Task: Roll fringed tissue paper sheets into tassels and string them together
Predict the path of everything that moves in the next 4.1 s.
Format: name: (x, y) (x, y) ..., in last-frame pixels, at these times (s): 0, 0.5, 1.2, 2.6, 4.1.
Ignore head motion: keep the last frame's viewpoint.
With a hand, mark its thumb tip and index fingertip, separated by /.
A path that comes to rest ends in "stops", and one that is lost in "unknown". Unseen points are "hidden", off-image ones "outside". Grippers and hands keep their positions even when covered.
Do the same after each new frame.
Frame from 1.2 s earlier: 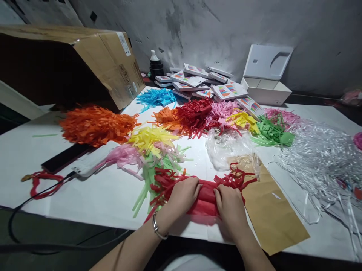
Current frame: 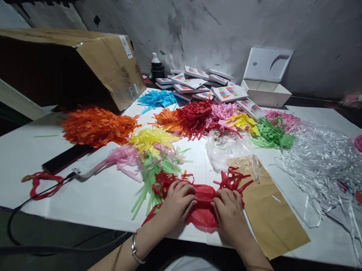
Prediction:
red fringed tissue sheet: (204, 196) (201, 194) (204, 199) (205, 201) (337, 222)
red fringed tissue sheet: (203, 217) (203, 217) (203, 217) (203, 217) (208, 182)
left hand: (193, 198)/(196, 202) (193, 192)/(192, 194) (196, 204)/(196, 207) (197, 200)/(197, 203) (204, 196)/(203, 205)
right hand: (216, 201)/(211, 205) (212, 201)/(206, 202) (220, 211)/(211, 207) (217, 206)/(212, 210) (341, 212)/(335, 197)

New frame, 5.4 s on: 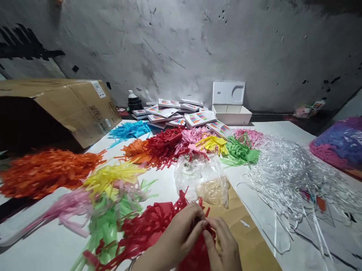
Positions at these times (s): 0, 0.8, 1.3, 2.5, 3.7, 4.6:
red fringed tissue sheet: (198, 247) (195, 235) (197, 239) outside outside outside
left hand: (204, 221)/(203, 229) (203, 178)/(205, 181) (207, 182)/(208, 184) (156, 262)/(160, 266) outside (92, 270)/outside
right hand: (208, 229)/(201, 227) (209, 229)/(201, 238) (217, 228)/(207, 234) (165, 269)/outside outside outside/(130, 263)

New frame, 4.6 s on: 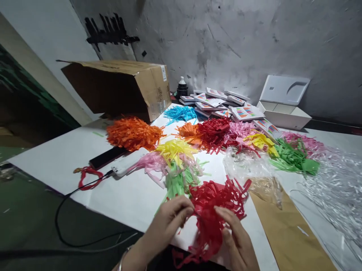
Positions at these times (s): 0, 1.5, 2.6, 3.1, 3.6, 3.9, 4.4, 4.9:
red fringed tissue sheet: (207, 228) (168, 159) stops
red fringed tissue sheet: (216, 197) (221, 208) (227, 212) (223, 213) (219, 211) (219, 209) (221, 213) (217, 213)
left hand: (191, 207)/(192, 215) (219, 218)/(226, 212) (217, 228)/(226, 212) (217, 223)/(221, 227) (209, 203)/(208, 207) (209, 202)/(208, 206) (215, 219)/(217, 222) (207, 205)/(206, 211)
right hand: (219, 226)/(212, 214) (229, 231)/(222, 217) (263, 214)/(264, 203) (236, 228)/(228, 226) (232, 203)/(230, 208) (231, 218)/(222, 211) (230, 222)/(224, 224) (231, 206)/(230, 215)

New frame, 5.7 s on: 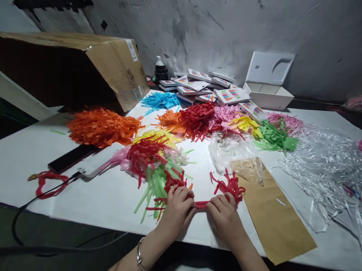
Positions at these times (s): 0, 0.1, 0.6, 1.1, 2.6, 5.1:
red fringed tissue sheet: (201, 205) (204, 206) (202, 204) (201, 205) (207, 221) hidden
left hand: (196, 205)/(195, 210) (195, 205)/(194, 211) (194, 202)/(196, 207) (198, 205)/(198, 209) (208, 220)/(209, 225) (248, 164)/(247, 165)
right hand: (214, 206)/(207, 210) (219, 207)/(211, 210) (214, 203)/(208, 204) (204, 206)/(201, 212) (217, 222)/(207, 219) unknown

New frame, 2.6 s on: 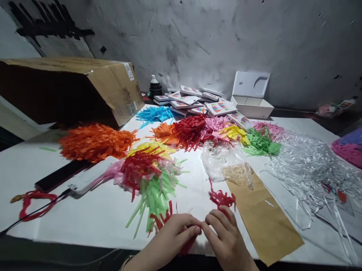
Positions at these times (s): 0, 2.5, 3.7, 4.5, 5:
red fringed tissue sheet: (201, 226) hidden (206, 235) (223, 216) (228, 214)
left hand: (201, 226)/(203, 231) (236, 169)/(236, 170) (213, 214)/(214, 214) (226, 209)/(223, 216) (239, 179)/(233, 168)

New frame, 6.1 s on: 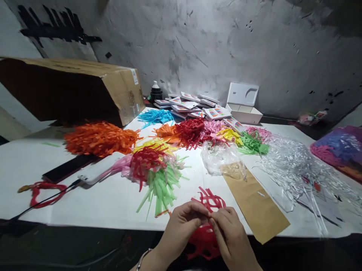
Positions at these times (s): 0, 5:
red fringed tissue sheet: (206, 227) (140, 154)
orange fringed tissue stack: (167, 133) (197, 179)
left hand: (207, 219)/(208, 214) (185, 172)/(185, 172)
right hand: (215, 220)/(209, 227) (206, 143)/(209, 140)

